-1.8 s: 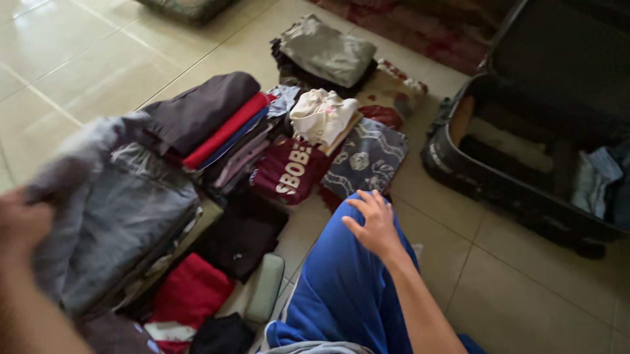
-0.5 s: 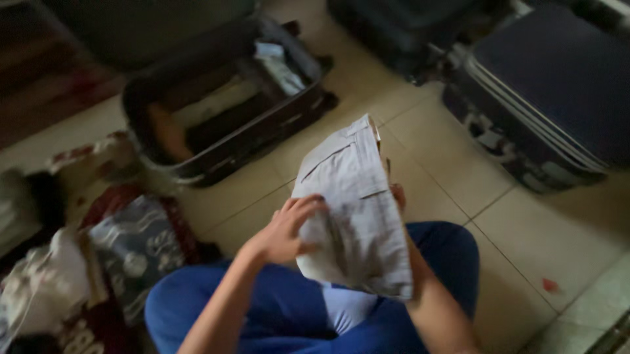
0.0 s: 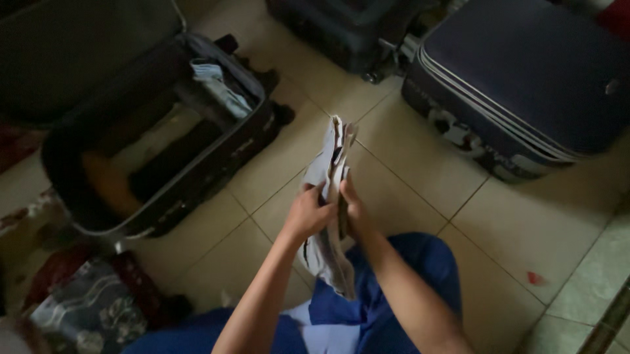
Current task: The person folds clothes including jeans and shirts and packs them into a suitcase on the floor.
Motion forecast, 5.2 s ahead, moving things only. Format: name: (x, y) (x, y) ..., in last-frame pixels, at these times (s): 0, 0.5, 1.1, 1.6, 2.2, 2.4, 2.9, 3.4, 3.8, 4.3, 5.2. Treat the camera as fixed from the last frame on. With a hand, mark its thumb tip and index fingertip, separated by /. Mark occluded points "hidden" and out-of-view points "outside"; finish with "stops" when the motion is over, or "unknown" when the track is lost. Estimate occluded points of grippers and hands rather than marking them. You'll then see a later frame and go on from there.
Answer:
grey cargo trousers: (330, 205) (311, 195) (321, 210) (324, 210) (338, 195) (338, 167) (333, 173) (327, 181) stops
left hand: (333, 206)/(323, 179) (260, 190)/(264, 182) (259, 217)/(259, 213) (255, 223)/(253, 216) (287, 186)/(286, 176) (300, 144)/(305, 132) (331, 205)/(332, 188) (317, 262)/(319, 237) (314, 254)/(321, 243) (328, 238)/(326, 235) (322, 242)/(323, 238)
right hand: (346, 182)/(327, 174) (369, 172)/(359, 174) (382, 183)/(392, 178) (325, 164)/(319, 164) (394, 178)/(394, 172) (400, 191)/(400, 178) (322, 243)/(324, 241) (335, 253)/(331, 242) (342, 243)/(342, 244) (354, 241)/(354, 235) (344, 239)/(344, 240)

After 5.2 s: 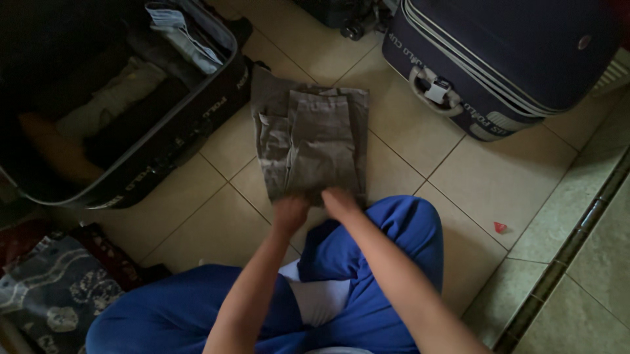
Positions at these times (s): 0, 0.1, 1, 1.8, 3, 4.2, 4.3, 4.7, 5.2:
left hand: (306, 204)/(307, 201) (306, 199)/(306, 199) (311, 198)/(309, 192) (313, 185)/(318, 175) (320, 202)/(319, 188) (319, 181)/(318, 174) stops
right hand: (328, 201)/(328, 201) (329, 202)/(329, 203) (328, 194)/(331, 193) (327, 189)/(326, 187) (329, 190)/(329, 190) (333, 168)/(334, 168) (343, 146)/(345, 145) (343, 125)/(348, 121) (342, 101)/(346, 102)

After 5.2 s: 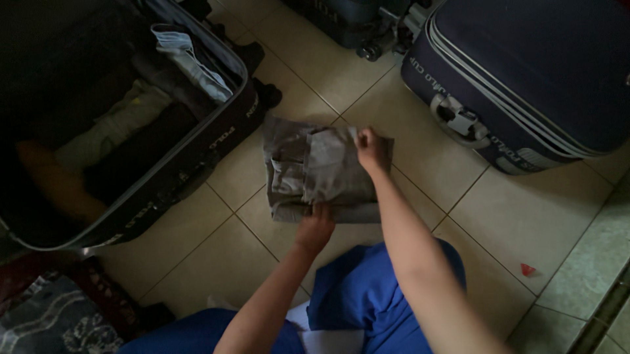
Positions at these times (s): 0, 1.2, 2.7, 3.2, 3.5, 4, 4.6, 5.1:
grey cargo trousers: (326, 174) (334, 170) (333, 175) (344, 177) (343, 175) (346, 170) (346, 161) (346, 168)
left hand: (326, 223)/(323, 212) (331, 212)/(332, 187) (342, 211)/(337, 188) (339, 202)/(340, 184) (344, 205)/(345, 178) (347, 190)/(349, 171) (348, 171)/(347, 157) (343, 170)/(340, 169)
right hand: (356, 136)/(360, 137) (344, 207)/(344, 184) (348, 209)/(349, 183) (358, 210)/(359, 188) (356, 194)/(359, 177) (354, 192)/(361, 162) (361, 175)/(361, 158) (350, 180)/(353, 171)

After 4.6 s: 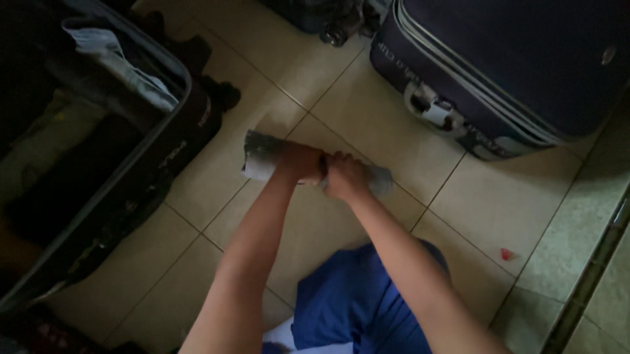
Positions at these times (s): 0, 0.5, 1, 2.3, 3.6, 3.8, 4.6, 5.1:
grey cargo trousers: (316, 168) (315, 174) (261, 231) outside outside outside outside outside
left hand: (319, 180)/(317, 163) (314, 178)/(312, 174) (270, 216)/(263, 205) outside outside outside outside outside
right hand: (333, 182)/(331, 164) (323, 186)/(325, 175) (278, 233)/(271, 228) outside outside outside outside outside

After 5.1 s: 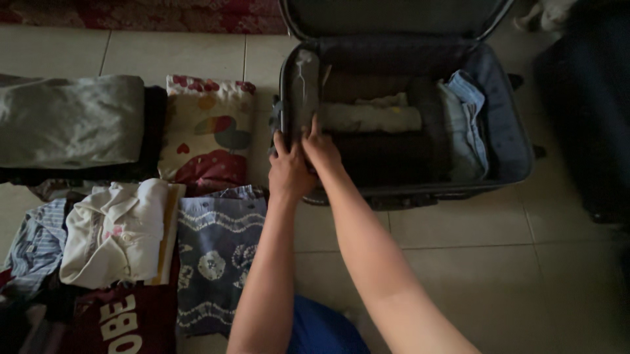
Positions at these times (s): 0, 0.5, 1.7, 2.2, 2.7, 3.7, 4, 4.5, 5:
grey cargo trousers: (305, 111) (310, 118) (327, 118) stops
left hand: (318, 168)/(300, 129) (315, 171)/(297, 136) (275, 301)/(261, 267) outside outside outside outside outside unknown
right hand: (305, 129)/(317, 115) (311, 160)/(322, 134) (280, 292)/(291, 252) outside/(213, 335) outside outside outside outside outside

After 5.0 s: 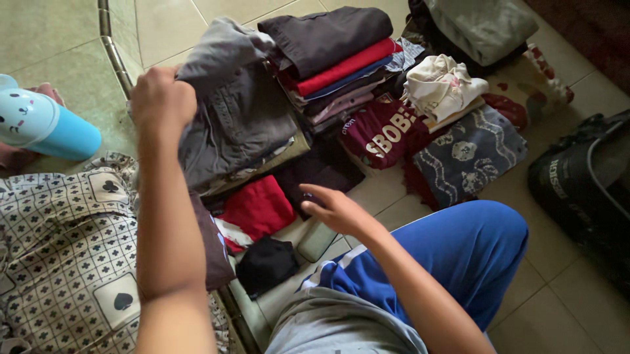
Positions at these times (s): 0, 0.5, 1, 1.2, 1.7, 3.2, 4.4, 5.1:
light blue-grey trousers: (202, 74) (356, 186) (470, 215) (519, 254) outside outside outside outside
left hand: (176, 83)/(183, 65) (347, 210)/(374, 178) (483, 290)/(541, 275) (529, 330)/(597, 333) outside outside outside outside
right hand: (306, 207)/(304, 187) (377, 171)/(355, 157) (560, 244)/(531, 208) (627, 318)/(593, 270) outside outside outside outside

